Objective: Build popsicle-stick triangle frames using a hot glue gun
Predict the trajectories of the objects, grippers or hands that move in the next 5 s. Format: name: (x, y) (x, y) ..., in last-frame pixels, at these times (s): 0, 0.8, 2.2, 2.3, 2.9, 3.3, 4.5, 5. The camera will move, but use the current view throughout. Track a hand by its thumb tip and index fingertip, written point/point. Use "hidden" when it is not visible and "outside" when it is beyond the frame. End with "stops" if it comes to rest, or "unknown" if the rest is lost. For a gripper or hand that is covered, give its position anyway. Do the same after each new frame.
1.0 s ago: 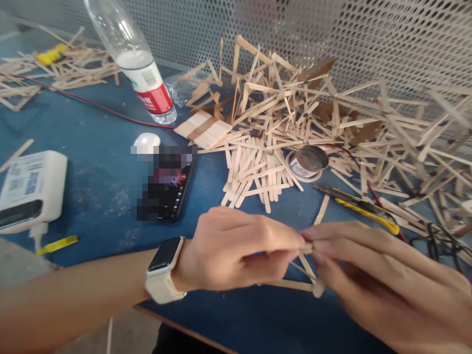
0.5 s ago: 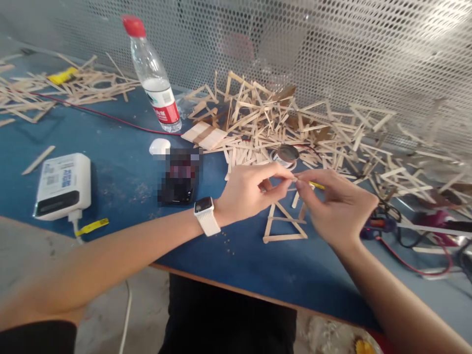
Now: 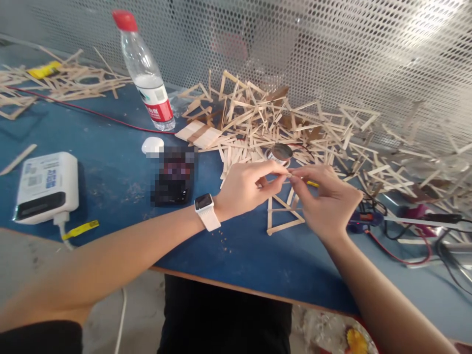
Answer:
left hand: (284, 177)/(288, 178) (291, 179)/(289, 180) (290, 181)/(290, 182) (289, 181)/(290, 183) (291, 181)/(290, 184) stops
right hand: (293, 175)/(290, 176) (296, 180)/(291, 177) (291, 182)/(293, 178) stops

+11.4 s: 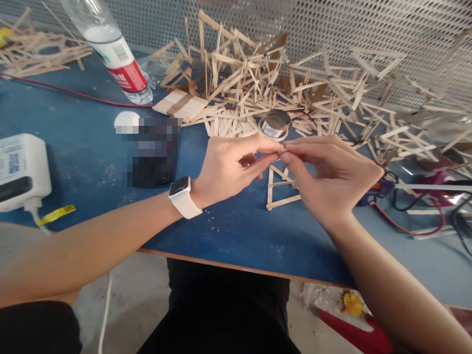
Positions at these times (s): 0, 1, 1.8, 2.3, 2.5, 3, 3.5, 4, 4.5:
popsicle-stick triangle: (281, 190) (281, 190) (281, 190) (286, 193) (281, 199) (277, 203) stops
left hand: (279, 155)/(286, 155) (281, 158)/(286, 161) (282, 155)/(284, 153) (284, 152)/(284, 145) (284, 144)/(279, 139) (295, 153)/(278, 140) (295, 153)/(282, 143) (292, 152)/(278, 150) (288, 156)/(281, 156)
right hand: (282, 156)/(285, 150) (289, 151)/(285, 155) (284, 154)/(283, 147) (295, 155)/(290, 144) (297, 153)/(290, 145) (291, 155)/(284, 154) (292, 157)/(283, 157) (290, 160)/(281, 159) (289, 161)/(281, 163)

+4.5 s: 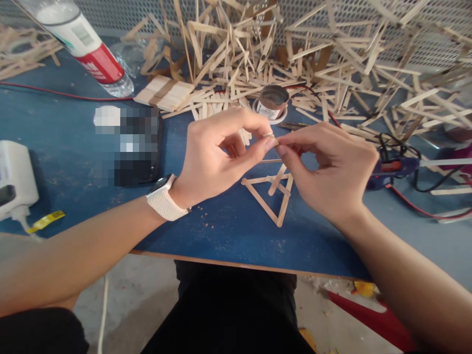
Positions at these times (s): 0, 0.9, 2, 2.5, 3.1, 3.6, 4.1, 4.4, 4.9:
partly built popsicle-stick frame: (273, 153) (272, 159) (277, 162) (276, 159) (278, 159) stops
blue hot glue gun: (389, 171) (389, 171) (430, 151) (404, 164) (361, 187) (352, 193) stops
left hand: (279, 139)/(272, 139) (268, 146)/(271, 147) (275, 160)/(269, 160) (269, 150)/(269, 150) (271, 147)/(269, 150) (269, 150)/(275, 150) (272, 151)/(275, 151) stops
right hand: (284, 146)/(274, 148) (465, 194)/(408, 202) (359, 160)/(382, 149) unknown

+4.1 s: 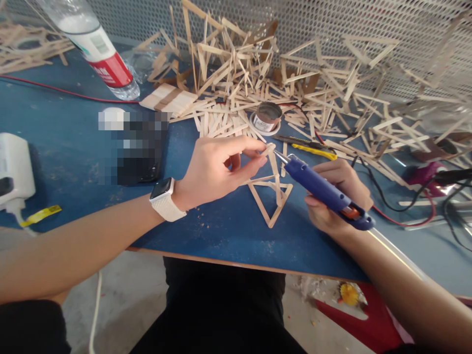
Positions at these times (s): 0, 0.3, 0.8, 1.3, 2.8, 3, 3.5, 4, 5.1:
blue hot glue gun: (326, 193) (327, 192) (327, 194) (328, 194) (333, 190) (340, 190) (333, 199) (330, 195) (339, 207)
right hand: (294, 198)/(307, 187) (292, 199)/(308, 188) (291, 200)/(307, 189) (291, 200)/(309, 192) (297, 193)/(319, 190) (308, 192)/(319, 187) (303, 199)/(313, 191) (298, 195)/(312, 187) (299, 202)/(316, 195)

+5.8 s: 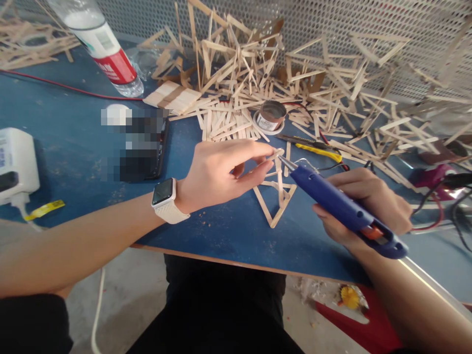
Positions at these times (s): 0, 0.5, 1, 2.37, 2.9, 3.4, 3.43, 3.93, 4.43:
partly built popsicle-stick frame: (278, 172) (277, 172) (277, 172) (278, 168) (276, 171) (279, 180) (280, 180) (287, 181) (290, 181)
blue hot glue gun: (344, 208) (342, 208) (345, 207) hidden (366, 164) (360, 171) (360, 171) (366, 179) (398, 162)
left hand: (269, 162)/(276, 163) (269, 162)/(274, 159) (269, 162)/(274, 159) (268, 158)/(272, 161) (271, 165)/(273, 163) (271, 171)/(277, 165) (271, 171)/(277, 166) (277, 175)/(281, 170) (279, 174)/(279, 168)

